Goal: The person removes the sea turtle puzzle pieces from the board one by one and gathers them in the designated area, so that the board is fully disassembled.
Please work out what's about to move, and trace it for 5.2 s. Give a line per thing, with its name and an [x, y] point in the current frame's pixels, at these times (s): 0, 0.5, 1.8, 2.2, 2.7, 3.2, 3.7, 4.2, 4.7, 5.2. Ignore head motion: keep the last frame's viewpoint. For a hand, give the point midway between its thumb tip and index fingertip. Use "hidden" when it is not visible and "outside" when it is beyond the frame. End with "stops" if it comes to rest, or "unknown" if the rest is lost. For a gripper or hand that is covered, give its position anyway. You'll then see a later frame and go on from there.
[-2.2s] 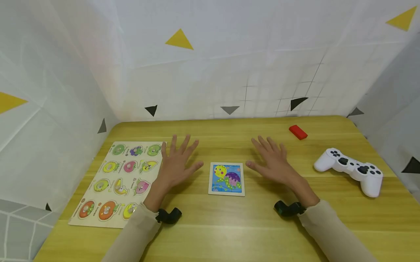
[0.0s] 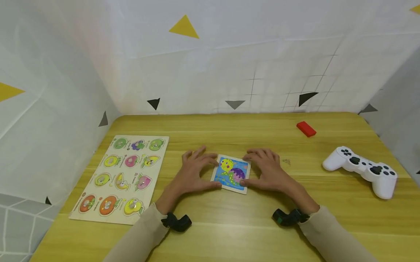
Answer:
right hand: [246, 170] [248, 171] [236, 160] [236, 160] [236, 161] [236, 161] [235, 161] [235, 162] [234, 159] [233, 158]

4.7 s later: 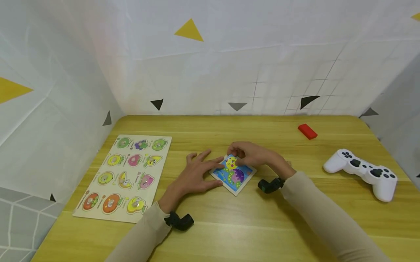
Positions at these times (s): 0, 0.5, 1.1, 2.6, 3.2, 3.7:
yellow and blue corner puzzle piece: [231, 159] [231, 158] [236, 150] [236, 138] [232, 130] [229, 126]
right hand: [236, 160] [235, 159] [240, 147] [240, 137] [236, 129] [233, 124]

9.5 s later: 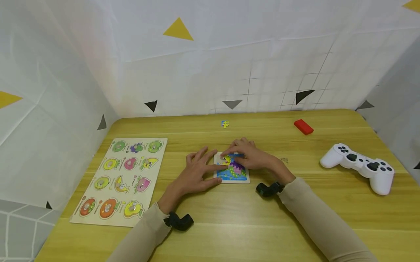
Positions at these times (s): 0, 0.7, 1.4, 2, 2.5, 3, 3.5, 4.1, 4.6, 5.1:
yellow and blue edge puzzle piece: [231, 157] [230, 157] [230, 158] [231, 153] [234, 148] [238, 138] [240, 128] [240, 127] [242, 125] [241, 124]
right hand: [233, 158] [233, 157] [235, 157] [236, 153] [240, 147] [245, 136] [246, 125] [245, 128] [247, 125] [246, 124]

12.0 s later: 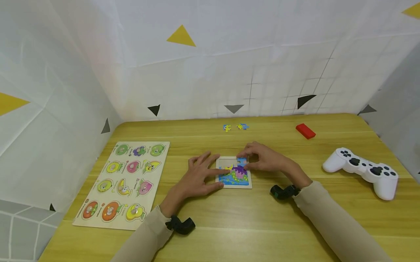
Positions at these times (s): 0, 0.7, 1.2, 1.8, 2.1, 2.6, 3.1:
blue and purple corner puzzle piece: [241, 162] [246, 156] [256, 147] [259, 141] [259, 137] [259, 132] [259, 129]
right hand: [245, 164] [249, 157] [260, 148] [263, 141] [263, 137] [263, 132] [264, 128]

